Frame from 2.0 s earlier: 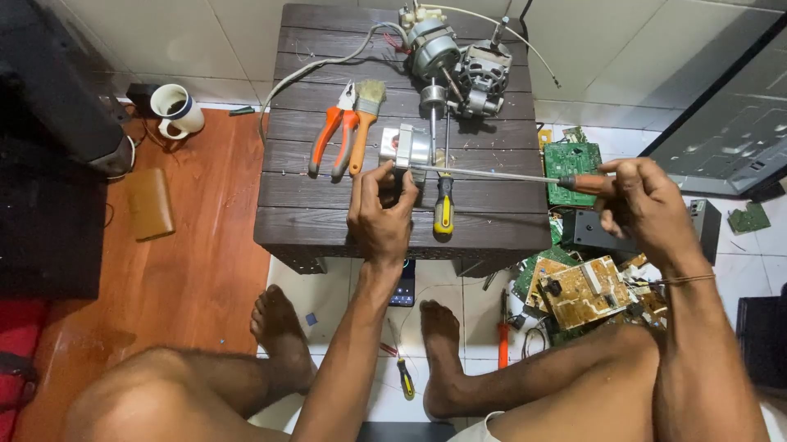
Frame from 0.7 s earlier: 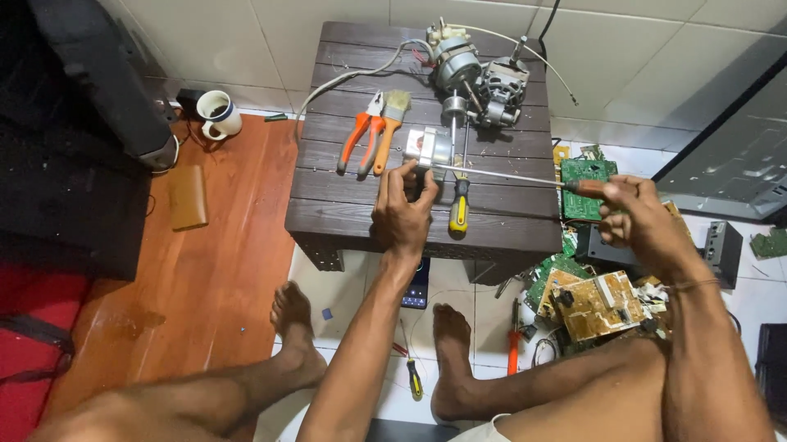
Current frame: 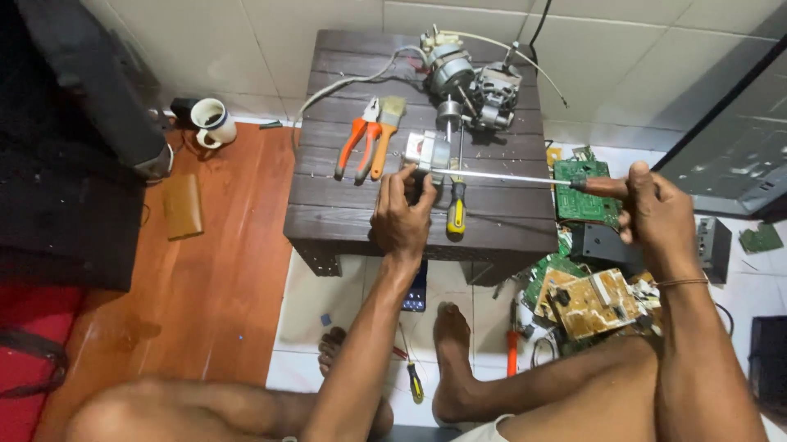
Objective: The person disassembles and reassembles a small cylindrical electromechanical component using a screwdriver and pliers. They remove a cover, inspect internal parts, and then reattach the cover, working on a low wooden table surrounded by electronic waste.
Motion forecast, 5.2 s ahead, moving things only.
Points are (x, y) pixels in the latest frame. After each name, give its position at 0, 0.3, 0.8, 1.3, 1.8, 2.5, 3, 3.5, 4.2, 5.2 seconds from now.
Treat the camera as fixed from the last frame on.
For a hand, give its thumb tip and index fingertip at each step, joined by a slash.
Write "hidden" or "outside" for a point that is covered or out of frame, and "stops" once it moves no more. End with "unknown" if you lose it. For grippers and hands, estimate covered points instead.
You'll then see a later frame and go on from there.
long screwdriver with orange-brown handle: (536, 180) (534, 179) (534, 184) (531, 185) (526, 184) (530, 189) (528, 201) (522, 209) stops
right hand: (640, 160)/(616, 191) (629, 180)/(624, 178) (620, 170)/(614, 192) (613, 166)/(579, 191) (605, 168)/(595, 202) (602, 177)/(594, 198) (602, 205)/(593, 220) (598, 221)/(584, 220) (611, 209)/(571, 226) (599, 231)/(601, 217)

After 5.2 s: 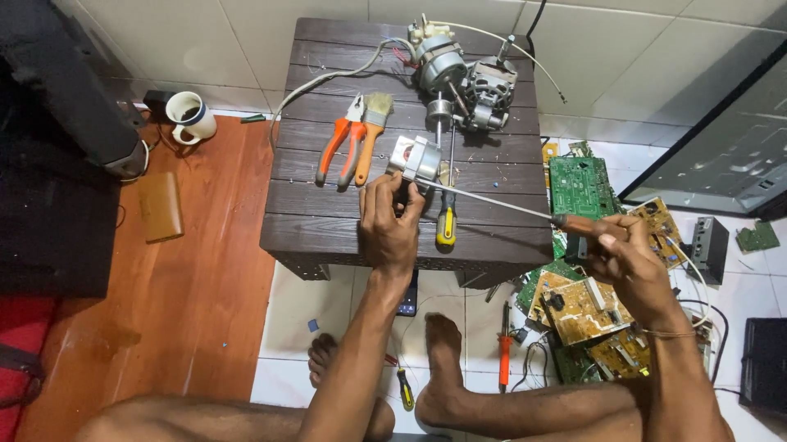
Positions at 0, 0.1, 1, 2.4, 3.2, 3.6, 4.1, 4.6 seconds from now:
long screwdriver with orange-brown handle: (523, 209) (524, 210) (522, 211) (568, 195) (518, 202) (513, 161) (508, 197) (508, 197)
left hand: (411, 189)/(399, 180) (413, 188)/(401, 180) (411, 189)/(401, 181) (415, 188)/(404, 186) (419, 191)/(407, 185) (400, 174)/(384, 159) (410, 162)/(401, 148) (411, 183)/(395, 159)
right hand: (605, 241)/(607, 226) (608, 230)/(614, 241) (601, 229)/(603, 238) (614, 231)/(591, 225) (496, 226)/(535, 229) (491, 172)/(519, 179) (433, 167)/(440, 151) (435, 167)/(429, 136)

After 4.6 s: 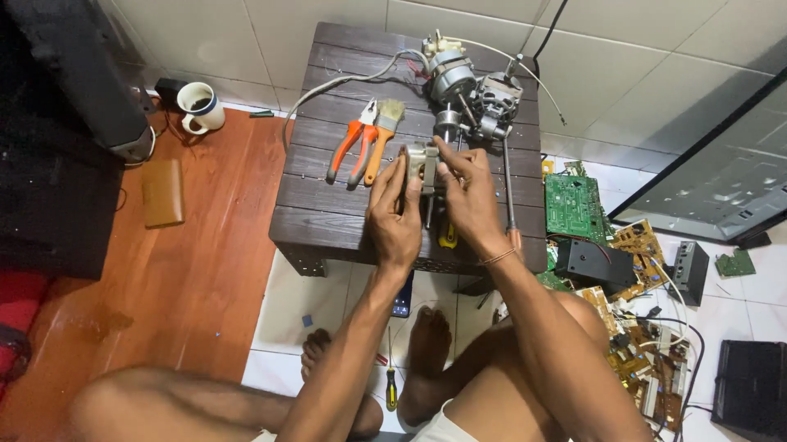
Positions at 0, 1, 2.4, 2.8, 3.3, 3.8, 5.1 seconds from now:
small silver cylindrical motor: (425, 169) (447, 142) (427, 164) (432, 163) (435, 170) (438, 170) (437, 156)
left hand: (419, 180)/(405, 157) (429, 167)/(435, 151) (428, 192)/(399, 151) (424, 192)/(408, 151) (422, 199)/(416, 159) (429, 195)/(434, 166) (393, 141)/(392, 145)
right hand: (441, 168)/(437, 138) (452, 173)/(471, 150) (441, 186)/(439, 185) (445, 197)/(454, 179) (442, 199)/(451, 191) (435, 195)/(455, 192) (432, 188)/(450, 183)

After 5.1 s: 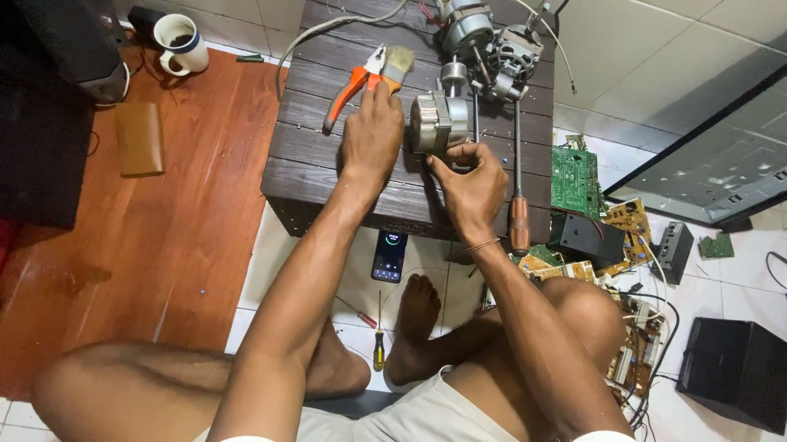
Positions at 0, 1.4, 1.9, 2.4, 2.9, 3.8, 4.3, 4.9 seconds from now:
small silver cylindrical motor: (440, 124) (439, 105) (438, 96) (444, 94) (450, 99) (433, 119) (406, 121) (411, 115)
left hand: (392, 104)/(390, 109) (425, 146)/(420, 138) (416, 132)/(420, 109) (396, 99)/(406, 53) (417, 102)/(437, 72) (417, 159)/(409, 134) (434, 174)/(435, 169) (392, 139)/(389, 120)
right hand: (431, 159)/(451, 155) (448, 139)/(466, 145) (432, 129)/(454, 132) (445, 114)/(439, 123) (453, 121)/(447, 124) (457, 116)/(465, 110) (417, 93)/(423, 91) (412, 107)/(421, 91)

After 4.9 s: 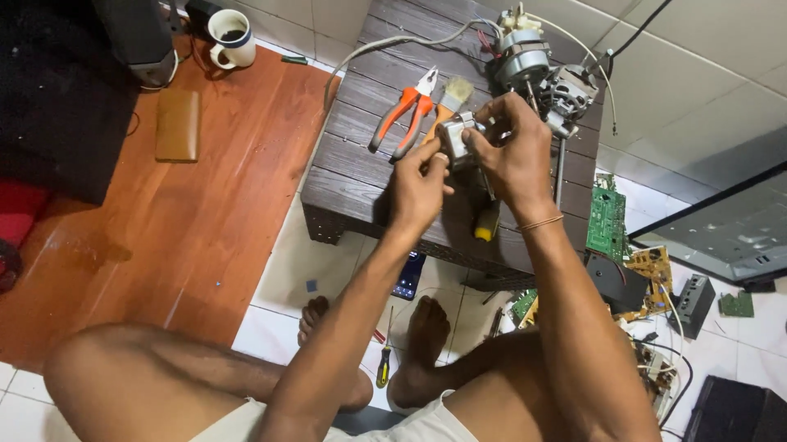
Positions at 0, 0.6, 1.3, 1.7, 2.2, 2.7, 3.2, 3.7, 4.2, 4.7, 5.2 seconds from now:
small silver cylindrical motor: (465, 139) (465, 143) (469, 150) (451, 164) stops
left hand: (440, 159)/(439, 139) (437, 164)/(435, 146) (441, 141)/(452, 133) (421, 164)/(431, 148) (405, 150)/(411, 134) (430, 138)/(435, 128) (437, 137)/(435, 134) (433, 140)/(432, 144) (437, 136)/(429, 142) (437, 138)/(432, 139) (435, 141)/(436, 140)
right hand: (469, 132)/(482, 118) (452, 143)/(464, 107) (468, 147)/(478, 115) (444, 168)/(457, 133) (422, 182)/(442, 142) (429, 180)/(453, 140) stops

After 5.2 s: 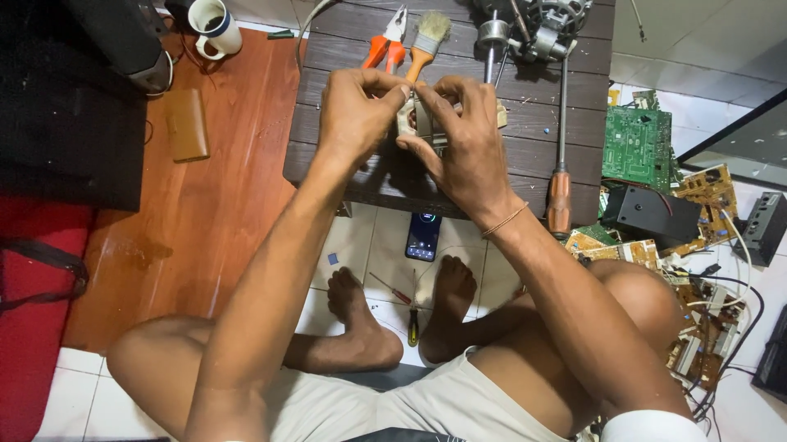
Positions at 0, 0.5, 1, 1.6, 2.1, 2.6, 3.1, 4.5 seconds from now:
small silver cylindrical motor: (418, 119) (418, 119) (419, 119) (419, 117) (420, 117) (419, 117) (421, 117) (433, 114)
left hand: (401, 94)/(404, 92) (402, 96)/(409, 86) (406, 92)/(406, 89) (406, 86)/(406, 91) (397, 88)/(406, 91) (401, 90)/(410, 80) (398, 80)/(401, 63) (424, 110)/(417, 84)
right hand: (400, 134)/(415, 84) (398, 132)/(415, 84) (401, 133)/(416, 83) (401, 131)/(419, 83) (402, 130)/(421, 81) (401, 130)/(421, 81) (403, 130)/(422, 80) (422, 141)/(442, 60)

